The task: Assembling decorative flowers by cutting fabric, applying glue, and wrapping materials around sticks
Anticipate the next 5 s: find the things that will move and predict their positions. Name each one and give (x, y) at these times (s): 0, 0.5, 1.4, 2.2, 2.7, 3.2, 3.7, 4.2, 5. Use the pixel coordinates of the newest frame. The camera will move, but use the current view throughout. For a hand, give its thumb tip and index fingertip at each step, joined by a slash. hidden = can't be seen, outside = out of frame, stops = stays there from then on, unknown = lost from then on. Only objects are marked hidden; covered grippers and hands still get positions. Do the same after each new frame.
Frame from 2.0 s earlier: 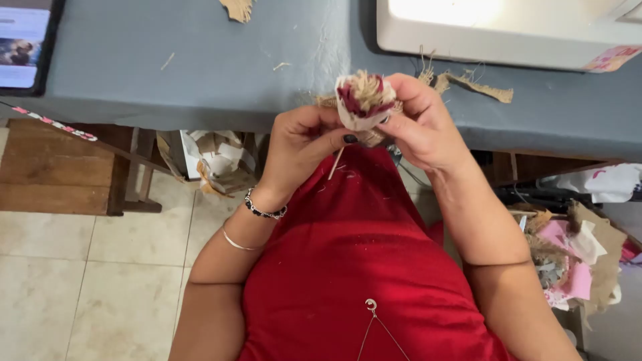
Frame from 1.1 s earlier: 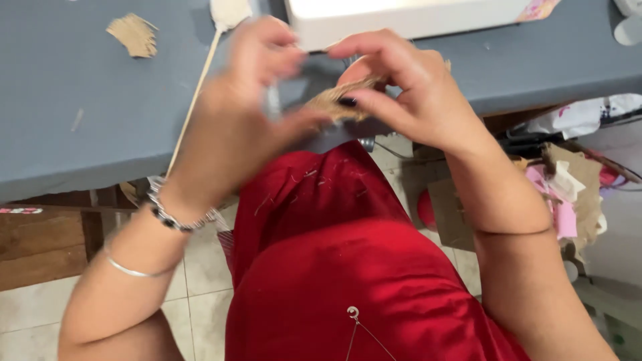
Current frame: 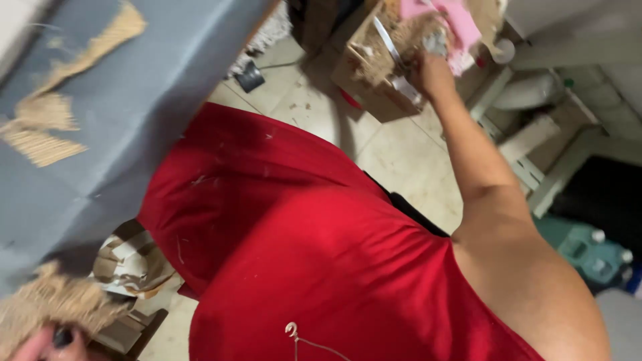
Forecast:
rectangular burlap piece: (58, 306) outside outside (42, 63) (184, 11) outside outside outside outside
silver metal scissors: (393, 52) (400, 61) (356, 81) (229, 130) (298, 100) (405, 47) (435, 30) (445, 14) outside
left hand: (74, 332)/(64, 323) outside outside (119, 112)/(34, 64) (238, 67)/outside outside outside (438, 3)/outside outside
right hand: (415, 65)/(415, 65) (411, 79)/(414, 78) (338, 180)/(317, 113) (226, 216)/(239, 170) (290, 172)/(307, 144) (382, 122)/(384, 88) (408, 75)/(413, 77) (408, 60)/(425, 41) outside

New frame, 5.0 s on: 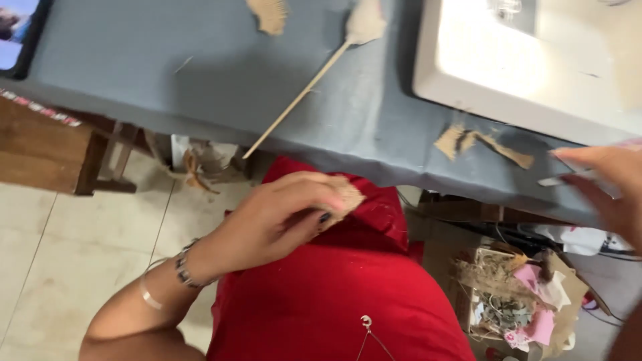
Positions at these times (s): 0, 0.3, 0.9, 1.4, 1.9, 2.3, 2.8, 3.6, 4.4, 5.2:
white and red fabric flower on a stick: (365, 24) (365, 24) (365, 24) (359, 27) (435, 91) (455, 134) (431, 122) (423, 125) (425, 134) (416, 141)
rectangular burlap piece: (339, 199) (346, 212) (352, 157) (410, 120) (426, 132) (433, 174) (445, 182) (435, 162) (423, 160) (414, 166)
left hand: (318, 208)/(340, 211) (341, 223)/(337, 201) (364, 140)/(358, 110) (336, 55)/(321, 59) (383, 143)/(392, 131) (416, 184)/(387, 158) (404, 172)/(392, 146) (398, 179)/(386, 147) (377, 167)/(378, 165) (377, 168)/(381, 152)
right hand: (561, 178)/(556, 153) (357, 217)/(364, 174) (381, 158)/(367, 149) (431, 124)/(434, 114) (437, 129)/(442, 104) (451, 161)/(442, 141) (445, 168)/(446, 147) (410, 164)/(418, 137) (407, 173)/(417, 150) (400, 184)/(406, 124)

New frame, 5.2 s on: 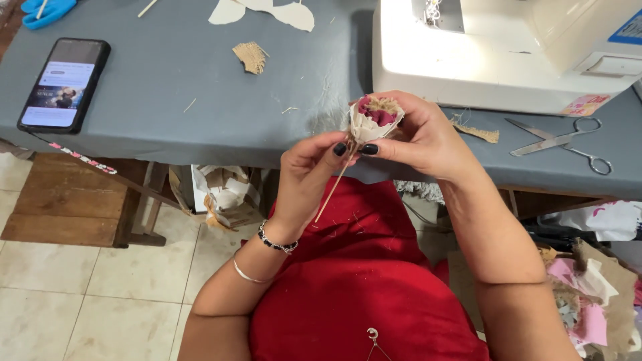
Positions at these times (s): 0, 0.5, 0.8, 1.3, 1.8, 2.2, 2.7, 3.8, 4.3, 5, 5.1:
white and red fabric flower on a stick: (372, 119) (367, 126) (357, 128) (347, 120) (353, 117) (363, 117) (383, 112) (360, 105) (360, 110) (356, 114) (360, 115)
rectangular burlap piece: (373, 138) (376, 142) (384, 139) (379, 146) (375, 149) (381, 142) (392, 138) (378, 133) (386, 137) (380, 146) (383, 147)
left hand: (345, 147)/(347, 135) (350, 159)/(342, 137) (343, 159)/(340, 134) (339, 148)/(328, 130) (335, 145)/(325, 142) (343, 144)/(325, 151) (346, 146)/(340, 128) (346, 141)/(335, 136) (350, 150)/(340, 143) (352, 152)/(345, 149) (356, 151)/(347, 151)
right hand: (362, 152)/(359, 106) (361, 158)/(359, 103) (360, 155)/(358, 96) (356, 141)/(363, 134) (351, 152)/(354, 130) (342, 147)/(363, 115) (363, 138)/(374, 116) (359, 139)/(365, 119) (360, 138)/(368, 125) (365, 143)/(371, 132) (366, 146)/(372, 133)

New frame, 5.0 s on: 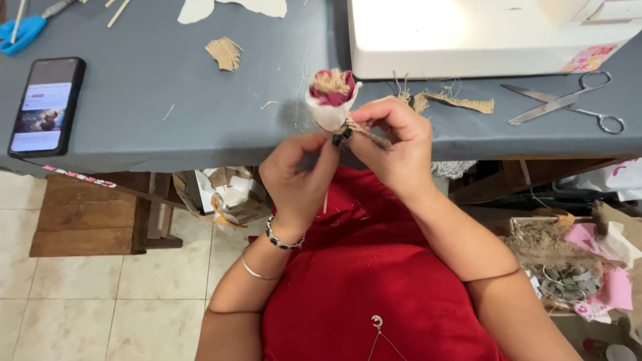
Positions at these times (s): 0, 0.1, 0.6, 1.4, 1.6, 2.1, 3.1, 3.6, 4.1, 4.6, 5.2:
white and red fabric flower on a stick: (331, 100) (336, 101) (349, 114) (357, 106) (354, 104) (337, 78) (289, 56) (294, 72) stops
rectangular burlap piece: (363, 130) (366, 131) (375, 143) (375, 137) (369, 135) (347, 124) (368, 104) (360, 129) (420, 108) (402, 127) (416, 120)
long jute thread: hidden hidden hidden hidden hidden hidden hidden hidden hidden (366, 179) (350, 183)
left hand: (335, 141)/(326, 139) (338, 139)/(328, 140) (339, 143)/(330, 149) (355, 157)/(338, 139) (352, 156)/(341, 142) (338, 151)/(329, 126) (276, 101)/(277, 85) (361, 153)/(332, 97) (328, 175)/(323, 153) (352, 152)/(358, 149) (168, 105)/(171, 73)
right hand: (348, 129)/(352, 117) (350, 132)/(354, 118) (335, 144)/(355, 124) (349, 140)/(355, 123) (351, 140)/(356, 120) (373, 111)/(364, 101) (408, 98)/(400, 86) (400, 119)/(392, 108) (457, 99)/(454, 88) (439, 114)/(437, 101) (451, 107)/(449, 98)

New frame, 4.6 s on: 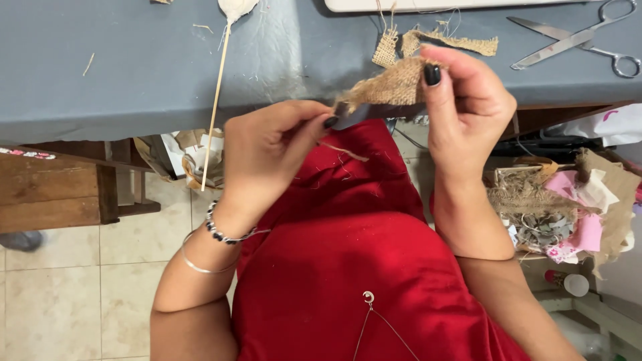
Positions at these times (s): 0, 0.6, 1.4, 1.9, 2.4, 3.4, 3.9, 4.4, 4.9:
white and red fabric flower on a stick: (237, 8) (237, 8) (237, 8) (237, 8) (237, 8) (237, 8) (237, 8) (236, 18) (211, 11)
rectangular burlap piece: (386, 85) (404, 73) (395, 74) (408, 72) (393, 101) (343, 161) (397, 125) (387, 102) (375, 86)
long jute thread: (343, 151) (324, 158) (298, 166) (332, 120) (311, 16) (309, 92) stops
left hand: (324, 119)/(332, 115) (79, 60)/(71, 13) (291, 136)/(263, 138) (310, 106)/(334, 92) outside (223, 193)/(221, 176) (255, 124)/(250, 121) (232, 45)/(214, 63) (185, 46)/(176, 60)
right hand: (433, 68)/(430, 49) (448, 57)/(446, 43) (438, 57)/(436, 41) (456, 54)/(452, 41) (441, 79)/(429, 58) (360, 142)/(334, 58) (420, 113)/(418, 79) (397, 103)/(409, 93) (395, 76)/(388, 65)

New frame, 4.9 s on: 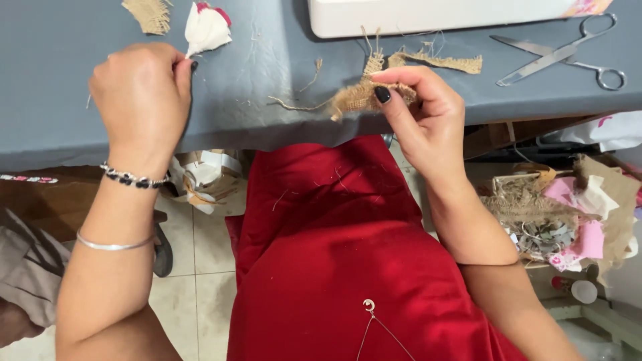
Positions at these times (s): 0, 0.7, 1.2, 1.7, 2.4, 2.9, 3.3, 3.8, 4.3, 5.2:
rectangular burlap piece: (366, 97) (259, 74) (257, 76) (237, 64) (292, 97) (302, 92) stops
clear silicone glue bottle: hidden hidden outside outside outside (481, 74) (349, 7) (347, 4) (296, 1) (291, 4)
long narrow burlap scrap: (436, 61) (436, 61) (436, 61) (487, 48) (505, 43) stops
left hand: (182, 64)/(174, 77) (287, 133)/(250, 89) (234, 90)/(255, 84) (194, 76)/(216, 73) (283, 113)/(286, 113) (326, 80)/(290, 59) (282, 69)/(238, 13) (298, 122)/(295, 99) (293, 122)/(302, 108) (290, 123)/(303, 106)
right hand: (384, 88)/(376, 77) (316, 82)/(303, 37) (638, 87)/(599, 78) (371, 138)/(371, 64) outside (486, 102)/(507, 30) outside outside (280, 11)/(295, 5) (269, 4)/(288, 11)

